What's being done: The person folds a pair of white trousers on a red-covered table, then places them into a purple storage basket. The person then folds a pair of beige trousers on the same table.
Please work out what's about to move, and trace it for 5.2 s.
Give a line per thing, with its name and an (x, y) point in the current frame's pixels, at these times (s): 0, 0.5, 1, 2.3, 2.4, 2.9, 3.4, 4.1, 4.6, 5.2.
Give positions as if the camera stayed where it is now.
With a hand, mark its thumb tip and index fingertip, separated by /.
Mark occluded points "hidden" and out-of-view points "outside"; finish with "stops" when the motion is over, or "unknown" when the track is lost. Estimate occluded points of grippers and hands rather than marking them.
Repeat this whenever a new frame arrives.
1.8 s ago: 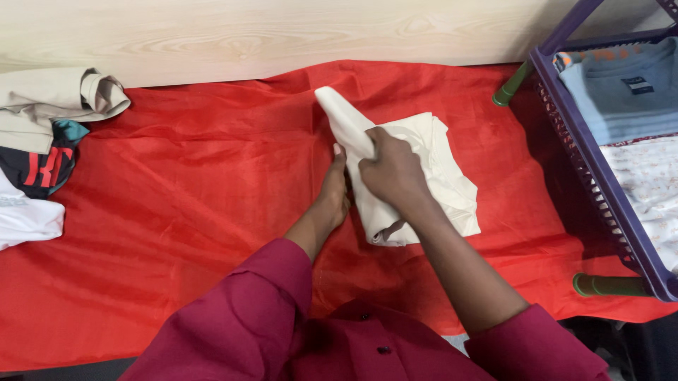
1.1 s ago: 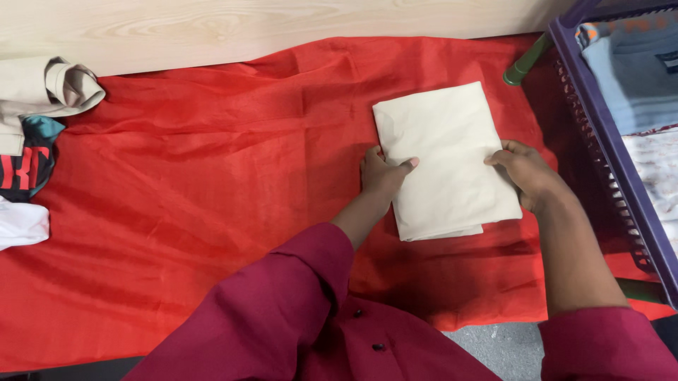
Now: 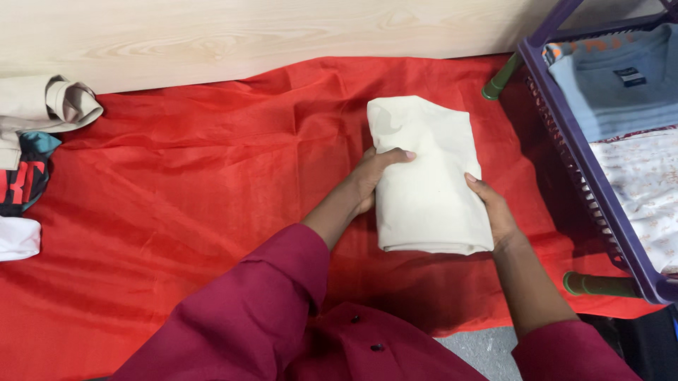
cream patterned sweatshirt: (429, 178) (422, 152) (406, 179) (401, 186) (404, 186) (402, 182) (406, 183) (422, 200) (498, 190) outside
left hand: (412, 155)/(411, 147) (372, 153)/(369, 157) (323, 173)/(325, 172) (394, 145)/(392, 117) (406, 171)/(406, 139) (397, 182)/(400, 156) (388, 183)/(389, 161) (375, 170)/(366, 157) (439, 166)/(455, 165) outside
right hand: (468, 176)/(445, 173) (435, 145)/(435, 116) (393, 239)/(376, 219) (393, 216)/(409, 179) (393, 217)/(413, 177) (395, 213)/(403, 182) (433, 149)/(433, 147) (421, 188)/(416, 159) (539, 207)/(553, 165) outside

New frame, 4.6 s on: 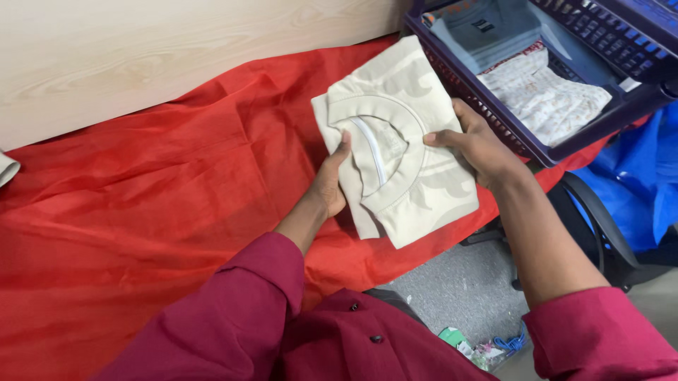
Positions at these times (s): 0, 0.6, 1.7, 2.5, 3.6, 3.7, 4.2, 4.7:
cream patterned sweatshirt: (398, 143) (589, 73) (663, 38) outside (639, 2) (631, 8) (628, 1) outside
left hand: (349, 137)/(365, 140) (514, 39)/(522, 50) (623, 0)/outside outside outside (636, 22)/(605, 28) (650, 23)/(602, 46) (644, 21)/(616, 25)
right hand: (426, 140)/(427, 111) (651, 72)/(653, 38) outside outside outside outside outside/(633, 11) (644, 18)/(656, 43)

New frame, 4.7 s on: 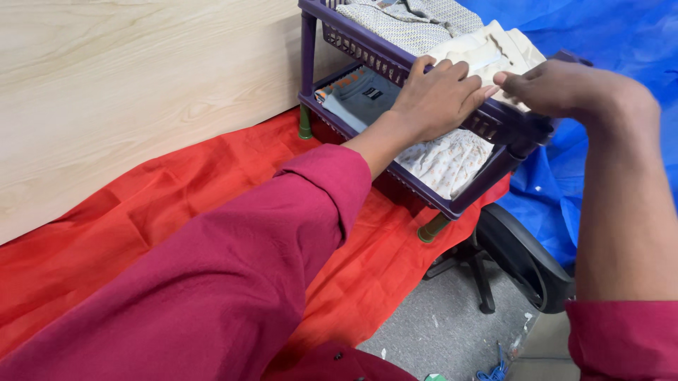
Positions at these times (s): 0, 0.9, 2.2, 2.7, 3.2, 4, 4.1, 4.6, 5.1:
cream patterned sweatshirt: (489, 59) (486, 87) hidden hidden hidden hidden hidden hidden hidden
left hand: (487, 93)/(474, 92) (317, 194)/(310, 173) (177, 268)/(170, 260) (126, 309)/(124, 299) outside outside outside outside outside
right hand: (498, 82)/(522, 96) (347, 223)/(352, 206) (181, 270)/(174, 252) (136, 322)/(128, 303) outside outside outside outside outside

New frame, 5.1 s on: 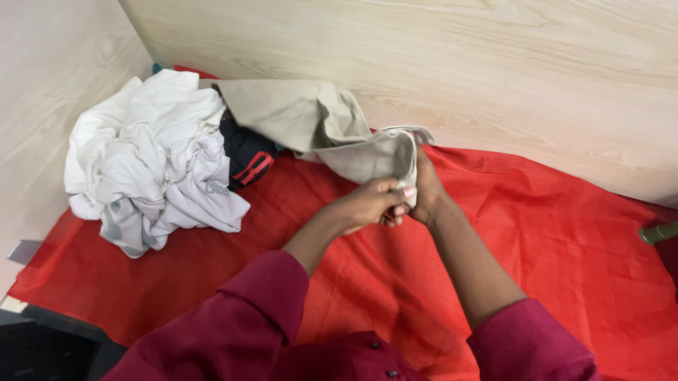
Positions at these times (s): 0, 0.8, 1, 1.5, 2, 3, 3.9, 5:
beige trousers: (318, 125) (353, 168) (342, 181) (336, 138) (344, 166) (448, 191) (433, 201) (462, 245)
left hand: (410, 192)/(408, 205) (314, 121)/(325, 128) (307, 120)/(308, 115) (365, 131)/(364, 121) (358, 174)/(355, 155) (292, 172)/(294, 158) (359, 191)/(347, 165) (552, 206)/(547, 185)
right hand: (405, 146)/(368, 169) (471, 223)/(456, 224) (473, 235)/(463, 230) (389, 138)/(399, 102) (367, 130)/(359, 125) (591, 179)/(583, 163) (534, 215)/(537, 202) (582, 196)/(589, 169)

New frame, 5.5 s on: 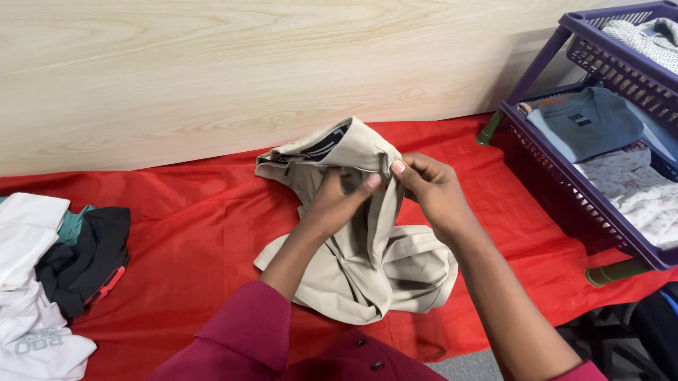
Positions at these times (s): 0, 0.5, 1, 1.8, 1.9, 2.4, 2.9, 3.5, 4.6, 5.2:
beige trousers: (358, 228) (356, 228) (343, 229) (326, 219) (332, 212) (350, 231) (354, 189) (386, 153) (339, 188) (332, 187)
left hand: (380, 176)/(352, 151) (352, 154)/(326, 148) (328, 162)/(327, 149) (278, 150)/(294, 149) (281, 139)/(290, 143) (354, 147)/(359, 144) (412, 278)/(420, 269) (324, 183)/(326, 171) (238, 264)/(192, 252) (202, 231)/(191, 227)
right hand: (396, 164)/(386, 171) (386, 170)/(379, 176) (365, 211)/(350, 188) (336, 283)/(307, 249) (330, 271)/(311, 228) (350, 175)/(356, 153) (380, 103)/(369, 92) (540, 84)/(517, 75) (412, 233)/(453, 224) (397, 244)/(439, 229)

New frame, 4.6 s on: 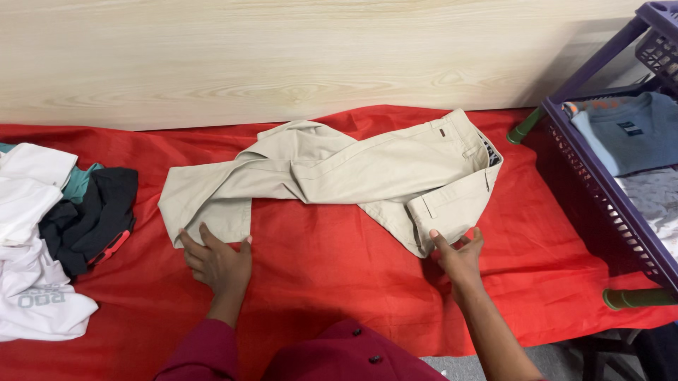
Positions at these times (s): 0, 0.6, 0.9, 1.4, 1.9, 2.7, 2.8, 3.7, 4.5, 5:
beige trousers: (360, 175) (353, 173) (350, 173) (364, 168) (368, 166) (390, 225) (385, 228) (367, 229) (368, 228) (358, 227)
left hand: (249, 242)/(204, 225) (215, 205)/(204, 200) (232, 188)/(188, 147) (222, 128)/(215, 128) (283, 178)/(273, 147) (217, 208)/(194, 199) (206, 225)/(183, 219) (173, 202)/(167, 190) (309, 258)/(309, 250) (295, 181)/(283, 176)
right hand: (433, 233)/(478, 227) (414, 241)/(461, 230) (405, 234)/(457, 222) (500, 214)/(513, 194) (491, 210)/(507, 204) (539, 258)/(538, 259) (528, 263)/(540, 267) (528, 263)/(540, 260) (532, 268)/(562, 265) (462, 148)/(471, 143)

